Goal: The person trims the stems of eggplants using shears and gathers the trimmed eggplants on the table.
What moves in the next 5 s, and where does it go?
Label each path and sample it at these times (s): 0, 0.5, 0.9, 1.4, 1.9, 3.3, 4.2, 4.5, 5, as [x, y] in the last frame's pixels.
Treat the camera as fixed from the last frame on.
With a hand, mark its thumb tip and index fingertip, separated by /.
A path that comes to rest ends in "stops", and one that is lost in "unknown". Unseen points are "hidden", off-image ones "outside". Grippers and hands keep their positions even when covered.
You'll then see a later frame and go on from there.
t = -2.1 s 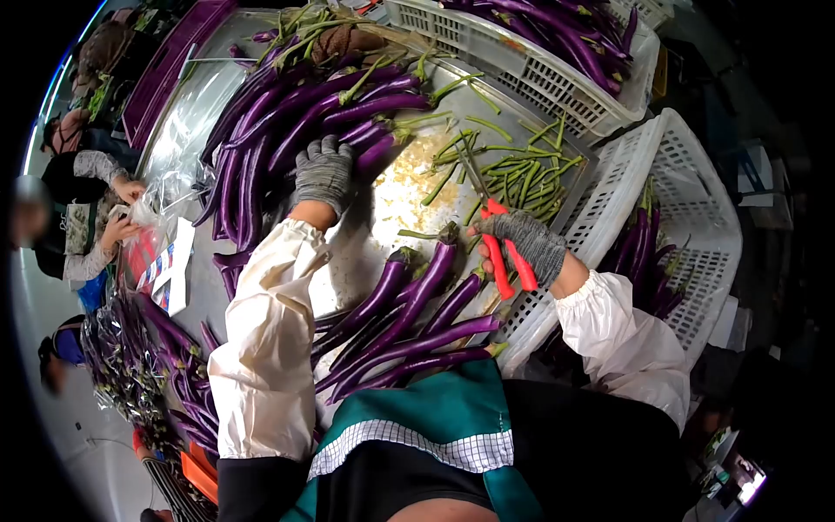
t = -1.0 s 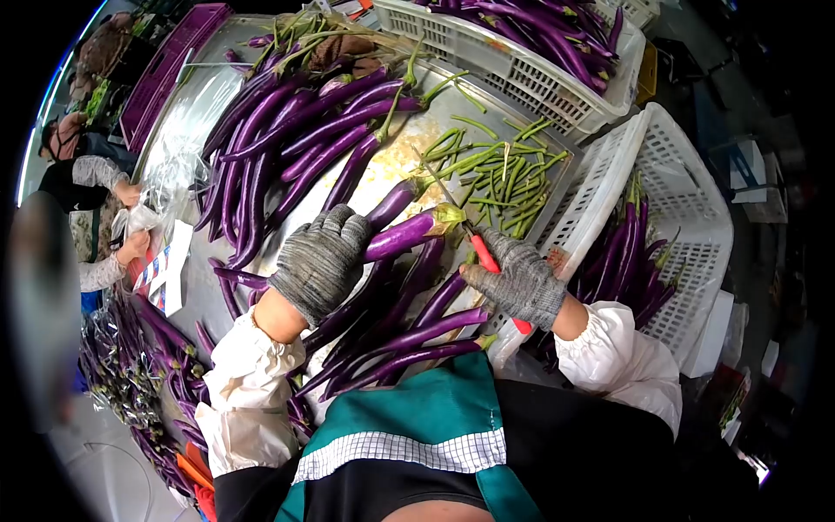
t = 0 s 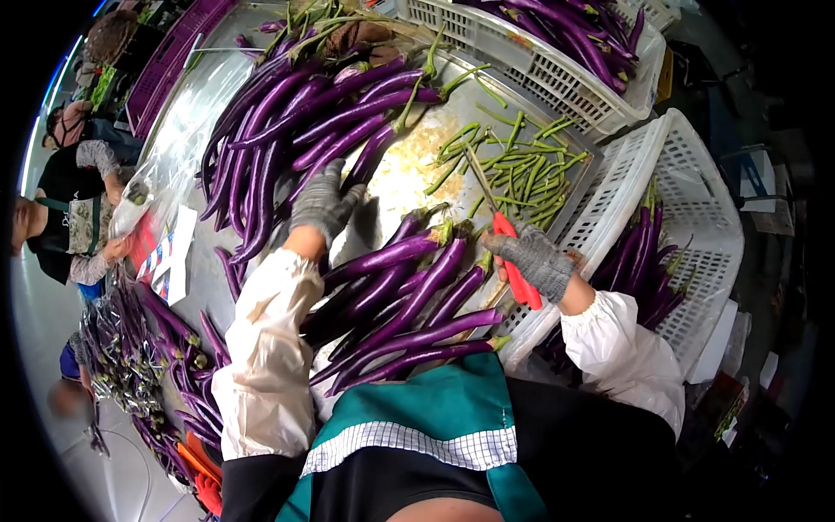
red-handled shears: [501, 224] [481, 203] [482, 199] [492, 209] [519, 209] [528, 274] [504, 232] [512, 220] [514, 232]
slender purple eggplant: [355, 174] [361, 170] [374, 177] [381, 189] [397, 223] stops
long purple eggplant: [352, 116] [352, 116] [352, 116] [352, 116] [350, 110] [342, 204] [339, 235] [354, 235] [354, 235]
left hand: [360, 189]/[338, 161] [356, 192]/[355, 160] [366, 199]/[369, 167] [374, 208]/[374, 178] [350, 133]/[345, 107] [300, 202]/[305, 171] [332, 251]/[334, 227] [319, 202]/[312, 188] [326, 159]/[314, 140]
right hand: [485, 240]/[489, 246] [464, 223]/[488, 212] [464, 218]/[486, 202] [476, 225]/[491, 230] [514, 219]/[499, 228] [506, 298]/[520, 280] [488, 252]/[503, 263] [502, 237]/[497, 242] [506, 254]/[493, 251]

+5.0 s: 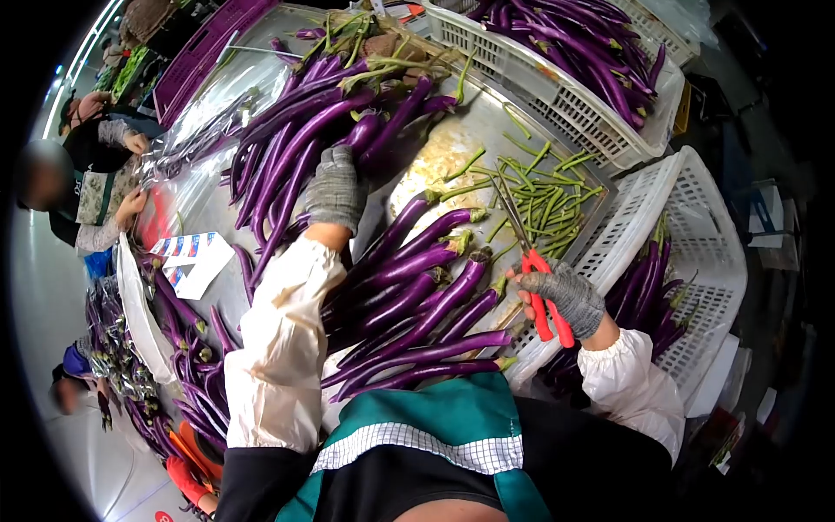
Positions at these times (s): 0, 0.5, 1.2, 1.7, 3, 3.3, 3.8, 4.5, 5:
red-handled shears: [531, 258] [536, 267] [530, 272] [525, 263] [552, 276] [554, 265] [495, 240] [504, 242] [529, 283]
long purple eggplant: [378, 145] [378, 199] [386, 265] [396, 268] [404, 283] stops
curved purple eggplant: [356, 141] [356, 141] [356, 141] [356, 141] [381, 193] [378, 222] [348, 246] [350, 240] [385, 263]
bright purple eggplant: hidden [319, 155] [319, 155] [319, 155] [319, 155] [319, 155] [319, 155] [319, 155] [358, 181]
left hand: [357, 172]/[347, 153] [360, 236]/[346, 211] [328, 331]/[326, 292] [336, 333]/[335, 295] [398, 202]/[386, 170] [381, 226]/[394, 191] [366, 246]/[386, 219] [374, 243]/[387, 215] [379, 187]/[373, 170]
right hand: [522, 279]/[509, 275] [530, 287]/[515, 281] [516, 287]/[527, 299] [511, 283]/[515, 286] [551, 298]/[532, 296] [551, 291]/[553, 262] [491, 268]/[496, 250] [505, 264]/[512, 251] [529, 305]/[511, 308]

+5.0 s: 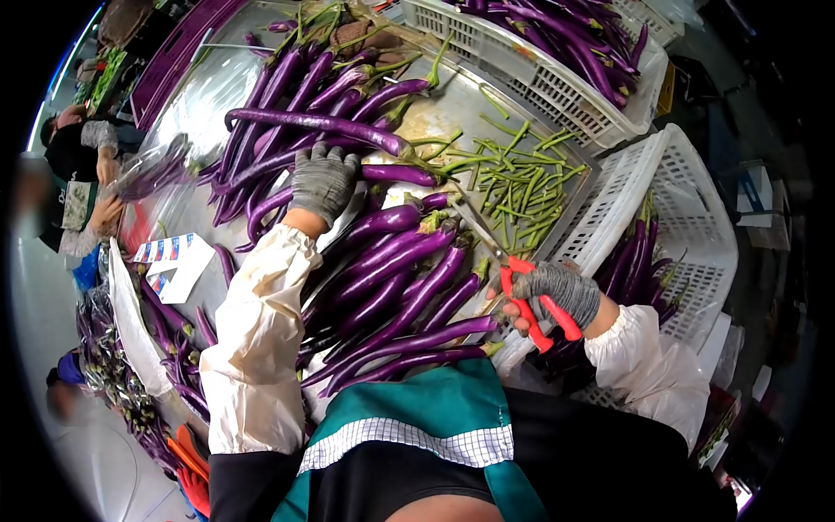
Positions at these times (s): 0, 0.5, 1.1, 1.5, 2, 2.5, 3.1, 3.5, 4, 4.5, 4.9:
red-handled shears: [511, 266] [523, 278] [522, 280] [506, 269] [501, 276] [532, 245] [495, 218] [487, 211] [487, 207] [487, 226] [503, 231]
bright purple eggplant: [330, 170] [318, 211] [323, 212] [346, 231] [354, 249] [366, 270] [360, 261] stops
dark purple eggplant: [320, 123] [320, 123] [320, 123] [320, 123] [320, 123] [320, 123] [327, 151] [329, 168] [334, 194] [340, 244] [333, 258]
left hand: [353, 175]/[347, 158] [306, 235]/[312, 207] [290, 224]/[298, 196] [313, 243]/[325, 215] [339, 268]/[345, 239] [343, 266]/[331, 238] [334, 160]/[327, 137] [331, 184]/[325, 160] [335, 209]/[328, 184] [343, 260]/[329, 243] [318, 195]/[312, 171]
right hand: [512, 289]/[494, 293] [519, 306]/[508, 295] [509, 308]/[511, 292] [496, 299]/[499, 281] [498, 299]/[506, 298] [525, 265]/[513, 268] [488, 232]/[470, 242] [478, 223]/[462, 233] [476, 221]/[464, 228] [475, 246]/[474, 239] [495, 250]/[486, 257]

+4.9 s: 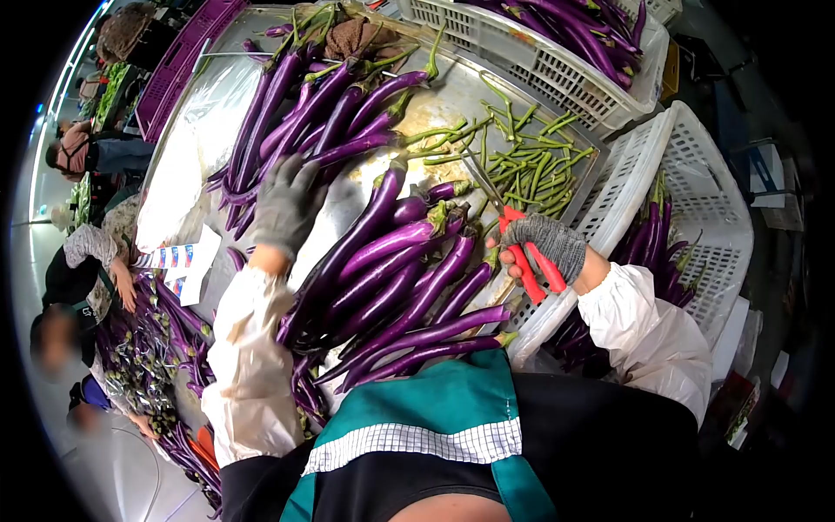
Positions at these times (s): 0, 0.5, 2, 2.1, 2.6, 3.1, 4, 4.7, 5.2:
red-handled shears: [510, 218] [490, 213] [509, 202] [509, 196] [510, 209] [478, 187] [524, 189] [521, 156] [472, 99]
slender purple eggplant: [313, 162] [341, 166] [378, 185] [378, 185] [378, 185] [378, 185] [378, 185] hidden hidden
small purple eggplant: [370, 128] [370, 128] [358, 138] [367, 133] [360, 152] [363, 170] [358, 181] [387, 176] [387, 176]
left hand: [323, 193]/[316, 169] [350, 178]/[341, 158] [354, 130]/[349, 119] [375, 135]/[361, 121] [384, 152]/[383, 130] [382, 173]/[387, 149] [354, 178]/[343, 185] [389, 106]/[376, 90] [382, 109]/[377, 89]
right hand: [503, 237]/[494, 245] [481, 233]/[485, 244] [502, 218]/[489, 228] [502, 214]/[488, 224] [501, 226]/[509, 240] [461, 203]/[482, 215] [516, 209]/[510, 215] [510, 172]/[520, 179] [468, 116]/[489, 116]

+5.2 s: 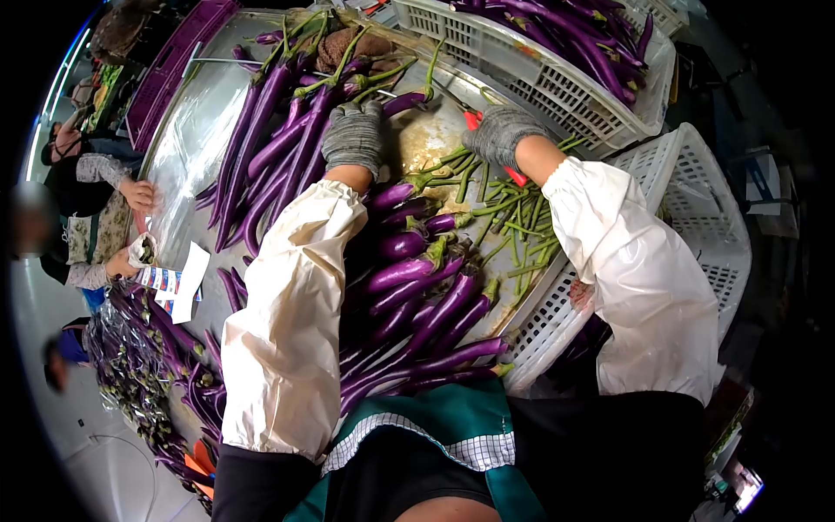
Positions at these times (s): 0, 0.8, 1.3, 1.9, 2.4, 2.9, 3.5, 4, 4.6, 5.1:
red-handled shears: [474, 121] [508, 216] [513, 227] [485, 226] [466, 208] [480, 220] [481, 200] [481, 201] [472, 188] [481, 207]
curved purple eggplant: [361, 125] [351, 213] [357, 183] [357, 183] [357, 183] [357, 183] [357, 183] [357, 183] hidden hidden
thick purple eggplant: hidden [318, 164] [318, 164] [309, 187] [338, 206] [349, 216] [362, 221] stops
long purple eggplant: hidden [304, 174] [304, 174] [304, 174] [304, 174] [304, 174] [304, 174] [329, 168] [349, 192] [341, 207]
left hand: [377, 129]/[372, 107] [388, 213]/[385, 184] [342, 174]/[335, 173] [330, 183]/[323, 160] [354, 209]/[349, 181] [368, 211]/[367, 187] [347, 189]/[329, 162] [343, 173]/[336, 150] [357, 201]/[353, 175] [347, 212]/[342, 194]
right hand: [469, 141]/[491, 139] [510, 239]/[521, 223] [509, 246]/[522, 253] [468, 248]/[476, 241] [450, 227]/[461, 230] [467, 241]/[476, 243] [468, 223]/[478, 231] [463, 221]/[477, 230] [456, 201]/[472, 225] [470, 229]/[474, 236]

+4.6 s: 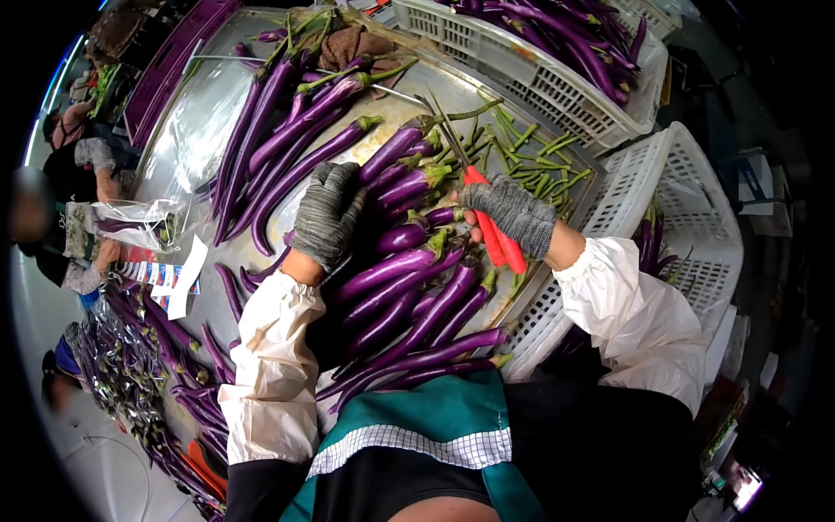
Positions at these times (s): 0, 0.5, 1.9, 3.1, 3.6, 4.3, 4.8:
red-handled shears: [472, 180] [480, 199] [464, 187] [487, 203] [506, 215] [435, 213] [461, 199]
long purple eggplant: [352, 183] [343, 199] [349, 202] hidden hidden hidden hidden
pale-streaked purple eggplant: [299, 123] [299, 123] [311, 153] [335, 197] [342, 202] hidden hidden
pair of slender purple eggplants: hidden hidden hidden [286, 152] [299, 152] [320, 191] [321, 190]
left hand: [360, 192]/[356, 167] [349, 203]/[344, 187] [313, 162]/[310, 143] [330, 205]/[326, 186] [317, 165]/[300, 137] [353, 212]/[332, 180] [349, 210]/[325, 177]
right hand: [457, 192]/[472, 215] [470, 219]/[473, 227] [450, 204]/[460, 217] [477, 226]/[478, 225] [497, 239]/[489, 238] [416, 235]/[423, 237] [442, 214]/[445, 224]

